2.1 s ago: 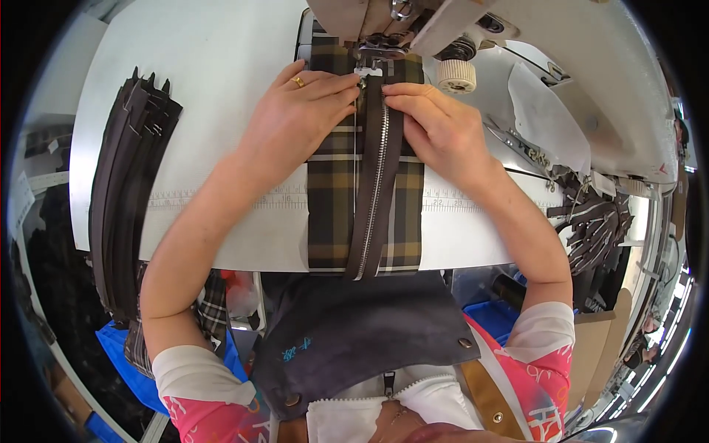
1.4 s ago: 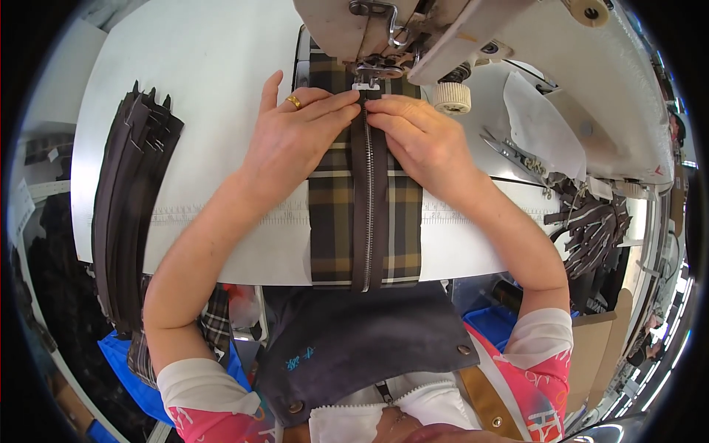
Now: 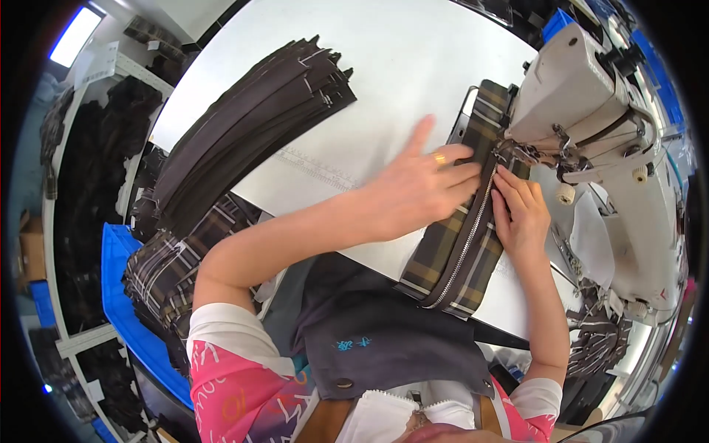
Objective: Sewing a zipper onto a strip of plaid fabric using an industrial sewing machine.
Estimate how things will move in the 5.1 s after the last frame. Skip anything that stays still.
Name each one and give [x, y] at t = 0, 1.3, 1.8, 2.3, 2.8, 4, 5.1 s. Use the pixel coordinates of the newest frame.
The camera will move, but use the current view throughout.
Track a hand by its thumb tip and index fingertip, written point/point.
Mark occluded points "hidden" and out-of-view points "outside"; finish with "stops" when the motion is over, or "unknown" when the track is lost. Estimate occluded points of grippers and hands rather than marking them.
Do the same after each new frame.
plaid fabric strip: [449, 230] [433, 226] [443, 226] [481, 255] [482, 256] [482, 253] [487, 240]
dark lining strip: hidden [366, 198] [419, 212] [429, 223] stops
left hand: [441, 186]/[459, 179] [350, 159]/[390, 153] [432, 168]/[469, 158] [453, 173]/[482, 167] [454, 171]/[482, 165] [449, 175]/[482, 173] [441, 168]/[487, 168]
right hand: [497, 193]/[498, 178] [486, 192]/[493, 178] [489, 195]/[495, 178] [483, 197]/[493, 179] [485, 197]/[492, 180] [487, 190]/[493, 164] unknown

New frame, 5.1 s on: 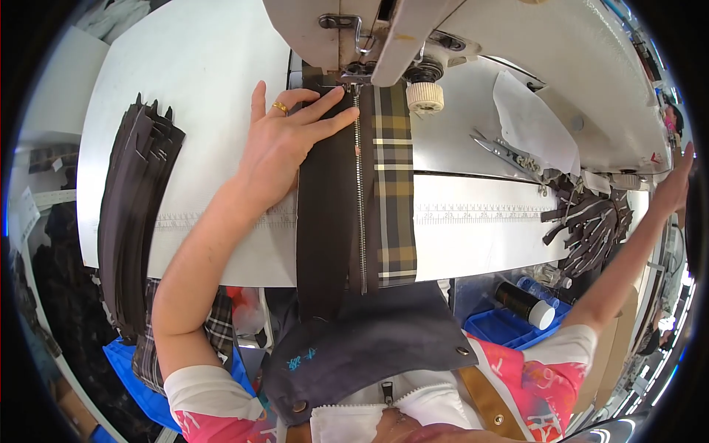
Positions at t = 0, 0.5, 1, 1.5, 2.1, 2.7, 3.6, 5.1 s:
plaid fabric strip: [395, 188] [392, 194] [394, 196] [394, 194] [393, 205] [393, 201] [398, 201] [396, 213]
brown zipper with metal teeth: [361, 186] [357, 189] [359, 190] [360, 191] [358, 192] [361, 196] [368, 210] [367, 219]
dark lining strip: [323, 199] [322, 199] [324, 199] [324, 200] [325, 200] [328, 202] [327, 213] [327, 217]
left hand: [306, 140]/[352, 112] [310, 140]/[351, 111] [308, 141]/[352, 112] [323, 143]/[351, 112] [316, 135]/[350, 111] [314, 269]/[335, 247] [341, 284]/[337, 264] [317, 278]/[335, 257]

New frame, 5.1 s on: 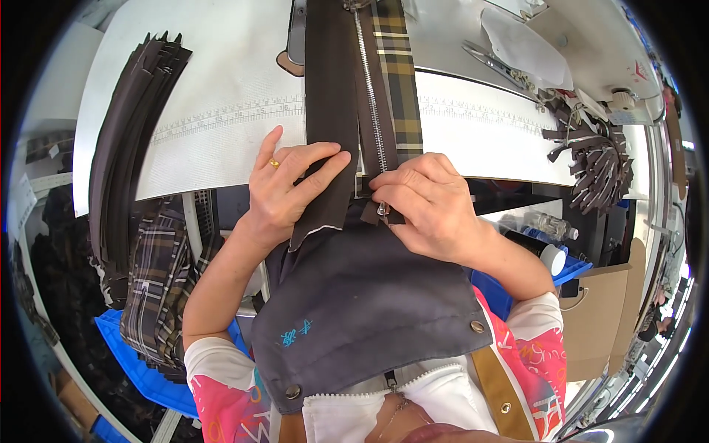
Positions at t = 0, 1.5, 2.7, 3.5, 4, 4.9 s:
plaid fabric strip: [402, 100] [396, 92] [397, 91] [393, 62] [391, 37] [353, 94]
brown zipper with metal teeth: [373, 109] [366, 93] [360, 91] [359, 74] [357, 48] [356, 30]
dark lining strip: [331, 109] [332, 101] [332, 106] [333, 104] [335, 94] [323, 8]
left hand: [320, 179]/[340, 152] [321, 191]/[342, 162] [347, 59]/[352, 40] [350, 70]/[346, 29] [343, 59]/[345, 27] [340, 54]/[346, 27]
right hand: [394, 210]/[382, 196] [378, 193]/[358, 150] [390, 196]/[363, 173] [374, 185]/[359, 141] [375, 137]/[357, 103] [376, 60]/[364, 38]

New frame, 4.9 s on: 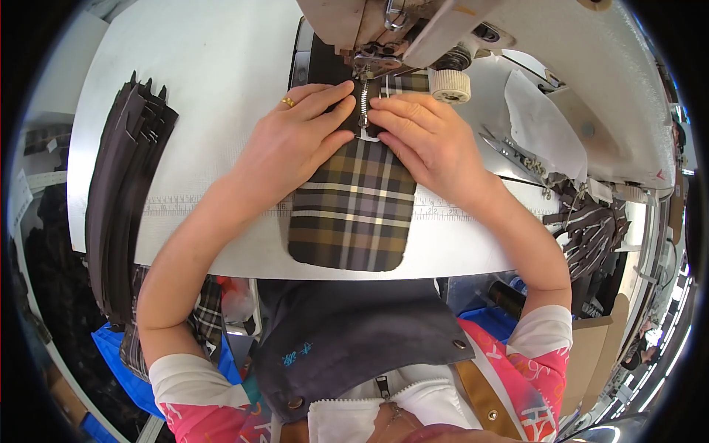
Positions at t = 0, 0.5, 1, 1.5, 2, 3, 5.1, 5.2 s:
plaid fabric strip: [354, 183] [356, 183] [359, 169] [359, 155] [363, 156] [353, 163] [323, 181] [324, 181]
brown zipper with metal teeth: [364, 102] [365, 97] [366, 90] [366, 84] [369, 84] [360, 85] [367, 85] [368, 85]
dark lining strip: [328, 69] [330, 71] [329, 53] [325, 45] [330, 45] [328, 51] [339, 58] [340, 58]
left hand: [343, 131]/[353, 97] [338, 134]/[352, 111] [343, 109]/[353, 97] [343, 96]/[355, 85] [349, 97]/[357, 86] [339, 100]/[351, 84] [345, 83]/[344, 81] [345, 83]/[344, 81]
right hand: [383, 140]/[373, 115] [390, 152]/[364, 127] [390, 129]/[362, 111] [412, 121]/[392, 105] [389, 80]/[380, 87] [367, 102]/[370, 97] [323, 206]/[308, 127] [323, 205]/[309, 127]

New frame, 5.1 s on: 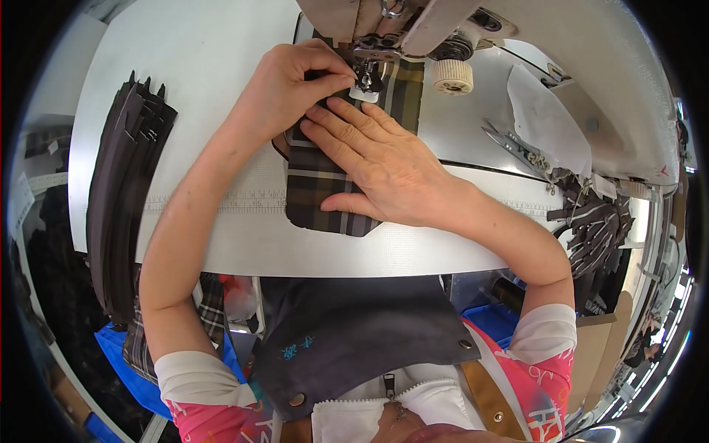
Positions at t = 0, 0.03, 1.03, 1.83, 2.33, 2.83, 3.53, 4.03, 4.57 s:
plaid fabric strip: [323, 177] [324, 177] [356, 156] [353, 150] [356, 140] [357, 140] [356, 138] [349, 128] [318, 73]
brown zipper with metal teeth: [367, 80] [367, 80] [364, 77] [362, 74] [360, 69] [360, 71] [358, 71] [280, 56] [184, 55]
dark lining strip: [338, 53] [338, 53] [327, 55] [326, 49] [324, 39] [325, 41] [324, 41] [324, 53] [194, 88]
left hand: [344, 78]/[344, 76] [344, 78]/[344, 76] [322, 102]/[345, 88] [323, 90]/[347, 83] [323, 80]/[347, 74] [322, 80]/[348, 75] [322, 81]/[345, 76] outside [127, 102]/[136, 84]
right hand: [323, 203]/[308, 123] [324, 202]/[308, 123] [395, 107]/[365, 90] [403, 105]/[363, 86] [396, 99]/[365, 77] [394, 95]/[363, 78] [395, 96]/[362, 80] [401, 96]/[373, 85] [408, 87]/[393, 77]

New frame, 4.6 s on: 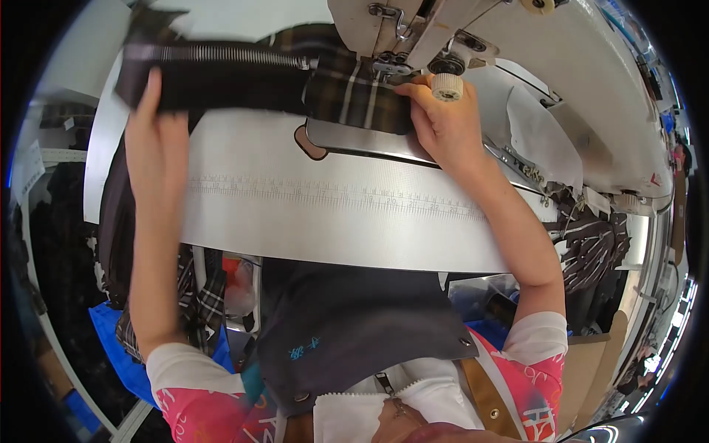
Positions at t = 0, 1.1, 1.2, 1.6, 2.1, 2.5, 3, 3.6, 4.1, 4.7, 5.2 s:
plaid fabric strip: [332, 83] [333, 190] [334, 191] [332, 201] [326, 181] [333, 183] [335, 184] [331, 182] [331, 183] [333, 184] [327, 226]
brown zipper with metal teeth: [216, 54] [365, 194] [366, 201] [367, 208] [362, 188] [371, 190] [372, 191] [370, 189] stops
dark lining strip: [219, 86] [394, 206] [395, 210] [394, 220] [388, 196] stops
left hand: [158, 90]/[167, 76] [380, 279]/[406, 236] [376, 282]/[393, 242] [338, 127]/[367, 107] [340, 93]/[349, 77] [354, 122]/[361, 98] [337, 120]/[365, 101] [350, 120]/[359, 96] [348, 124]/[357, 99] [355, 126]/[360, 103] [342, 184]/[347, 160]
right hand: [412, 100]/[398, 91] [385, 161]/[376, 153] [390, 163]/[384, 155] [388, 163]/[385, 155] [391, 129]/[385, 120] [399, 123]/[386, 112] [397, 120]/[388, 110] [398, 120]/[387, 109] [395, 122]/[386, 112] [397, 126]/[385, 115] [382, 135]/[381, 117]

